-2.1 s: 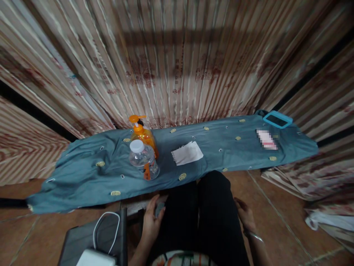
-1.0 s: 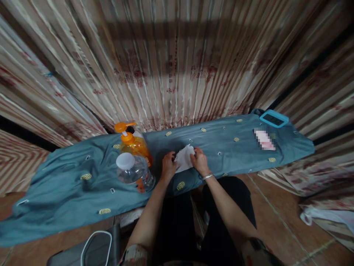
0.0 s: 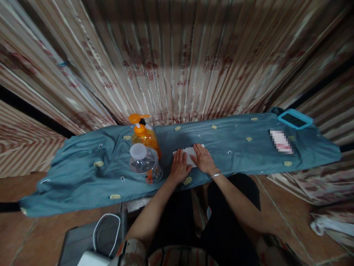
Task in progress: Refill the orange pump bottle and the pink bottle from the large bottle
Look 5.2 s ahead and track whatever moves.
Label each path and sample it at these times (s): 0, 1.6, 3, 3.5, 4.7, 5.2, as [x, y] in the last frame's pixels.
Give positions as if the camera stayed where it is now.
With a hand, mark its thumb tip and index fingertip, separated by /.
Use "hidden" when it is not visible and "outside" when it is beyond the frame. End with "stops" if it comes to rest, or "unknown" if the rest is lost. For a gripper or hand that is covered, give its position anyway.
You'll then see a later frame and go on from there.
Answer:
white bottle cap: [138, 151] [139, 150] [219, 149] [223, 151] stops
orange soap bottle: [148, 140] [148, 140] [148, 140] [148, 140] [194, 147] [196, 147]
orange pump head with tube: [138, 123] [138, 123] [138, 123] [138, 123] [201, 120] [205, 122]
left hand: [190, 165]/[186, 153] [159, 167]/[140, 158] [159, 168]/[139, 157] [159, 168]/[140, 157] [160, 168]/[135, 155] [167, 201]/[154, 186]
right hand: [190, 157]/[191, 149] [136, 157]/[138, 146] [213, 144]/[214, 139] [200, 145]/[202, 140] [192, 128]/[194, 122] [198, 130]/[201, 125]

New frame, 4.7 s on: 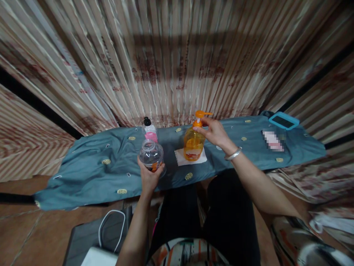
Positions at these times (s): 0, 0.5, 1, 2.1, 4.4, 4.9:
orange pump head with tube: [199, 119] [203, 121] [201, 123] [199, 122] [205, 106] [213, 102]
left hand: [163, 163]/[141, 153] [171, 192]/[158, 179] [202, 149]/[189, 138] stops
right hand: [192, 127]/[193, 122] [197, 128]/[199, 124] [194, 130]/[195, 125] [194, 129]/[195, 123] [197, 114]/[200, 111] unknown

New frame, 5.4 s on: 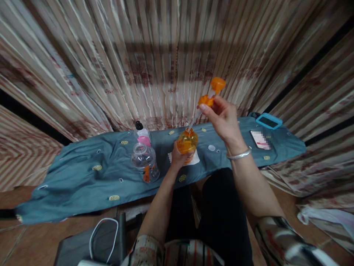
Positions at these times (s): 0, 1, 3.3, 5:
large clear plastic bottle: [145, 163] [145, 163] hidden [218, 164]
orange pump head with tube: [207, 101] [246, 138] [225, 144] [225, 144]
right hand: [199, 106]/[200, 104] [241, 133]/[244, 129] [173, 191]/[169, 188] [236, 177]/[224, 172]

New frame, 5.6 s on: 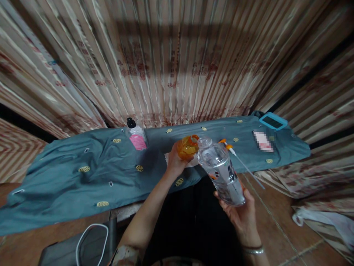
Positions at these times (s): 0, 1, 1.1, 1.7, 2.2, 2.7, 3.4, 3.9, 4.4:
large clear plastic bottle: [221, 172] [227, 177] [227, 178] [235, 180] stops
right hand: [243, 190]/[230, 181] [252, 201]/[239, 187] [251, 204]/[239, 189] [255, 210]/[246, 192] [262, 215]/[248, 190] [258, 219]/[251, 189] [255, 217]/[250, 192] [256, 217]/[251, 191] [256, 216]/[250, 189]

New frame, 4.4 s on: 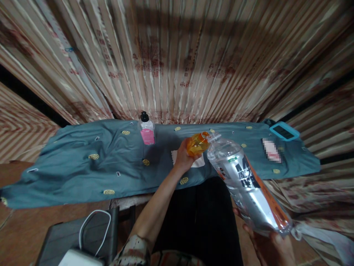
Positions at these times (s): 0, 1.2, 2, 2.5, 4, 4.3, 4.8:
right hand: [269, 223]/[260, 196] [268, 221]/[261, 195] [267, 220]/[259, 195] [267, 219]/[259, 197] [280, 224]/[263, 203] [278, 224]/[263, 201] [275, 224]/[262, 198]

